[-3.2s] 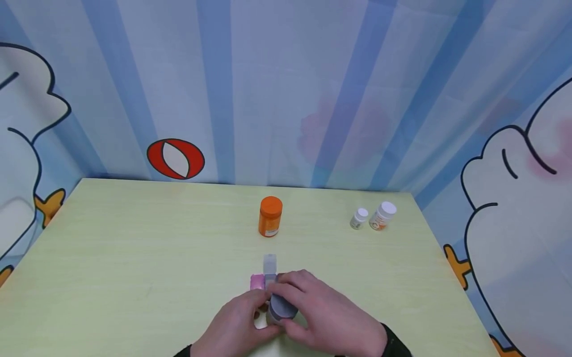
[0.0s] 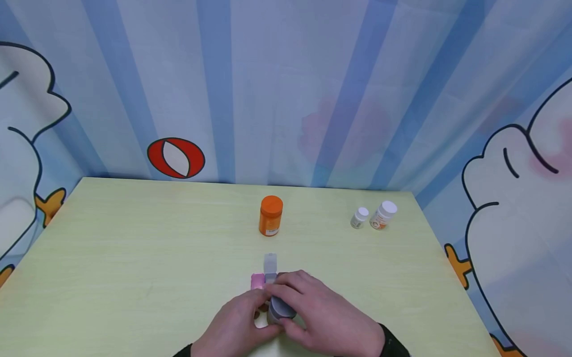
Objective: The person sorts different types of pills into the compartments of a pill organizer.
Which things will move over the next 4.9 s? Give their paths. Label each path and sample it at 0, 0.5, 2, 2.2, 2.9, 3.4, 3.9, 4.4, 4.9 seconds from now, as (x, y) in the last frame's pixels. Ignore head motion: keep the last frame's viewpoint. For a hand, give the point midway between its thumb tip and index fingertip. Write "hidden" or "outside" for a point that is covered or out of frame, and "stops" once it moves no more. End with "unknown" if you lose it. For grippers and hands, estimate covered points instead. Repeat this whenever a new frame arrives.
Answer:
gray pill bottle with label: (282, 312) (282, 313) (282, 309) (283, 309) (282, 310) (283, 310) (304, 264) (294, 271) (287, 277)
gray bottle cap with orange inner rim: (284, 302) (284, 302) (329, 278) (330, 279) (329, 280) (329, 280) hidden hidden hidden
left hand: (282, 306) (283, 306) (286, 306) (286, 306) (282, 300) (262, 272) stops
right hand: (272, 296) (273, 293) (324, 269) (324, 272) (295, 292) (281, 301) (300, 259) (293, 265) (290, 272)

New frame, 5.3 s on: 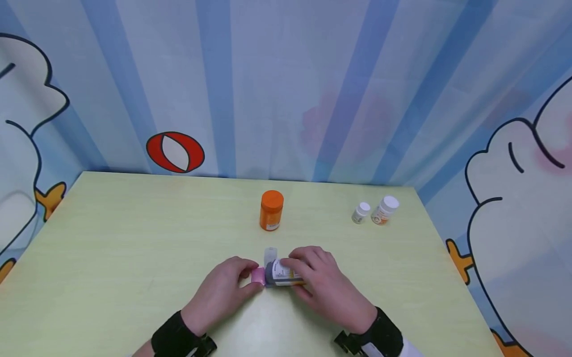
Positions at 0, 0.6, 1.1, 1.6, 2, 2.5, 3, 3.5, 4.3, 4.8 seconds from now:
gray pill bottle with label: (286, 273) (287, 273) (287, 274) (286, 273) (284, 272) (285, 272) (285, 272) (286, 271) (294, 265) (293, 290)
right hand: (287, 270) (286, 268) (289, 271) (287, 268) (285, 270) (286, 266) (285, 268) (290, 268) (301, 257) (291, 279)

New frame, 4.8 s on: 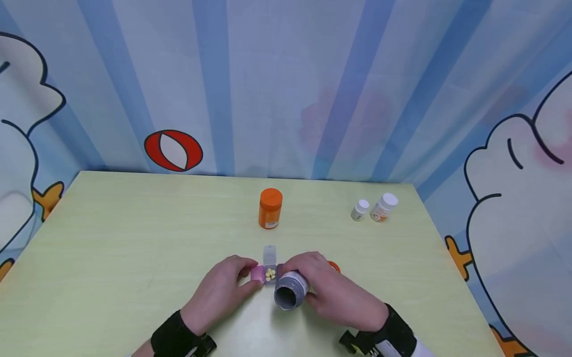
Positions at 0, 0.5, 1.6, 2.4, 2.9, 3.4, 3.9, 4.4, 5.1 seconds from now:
gray pill bottle with label: (292, 289) (282, 300) stops
gray bottle cap with orange inner rim: (333, 269) (333, 269) (329, 272) (306, 283) (286, 290) stops
left hand: (261, 269) (260, 265) (271, 259) (287, 294) stops
right hand: (290, 277) (281, 294) (318, 263) (301, 277) (282, 284) stops

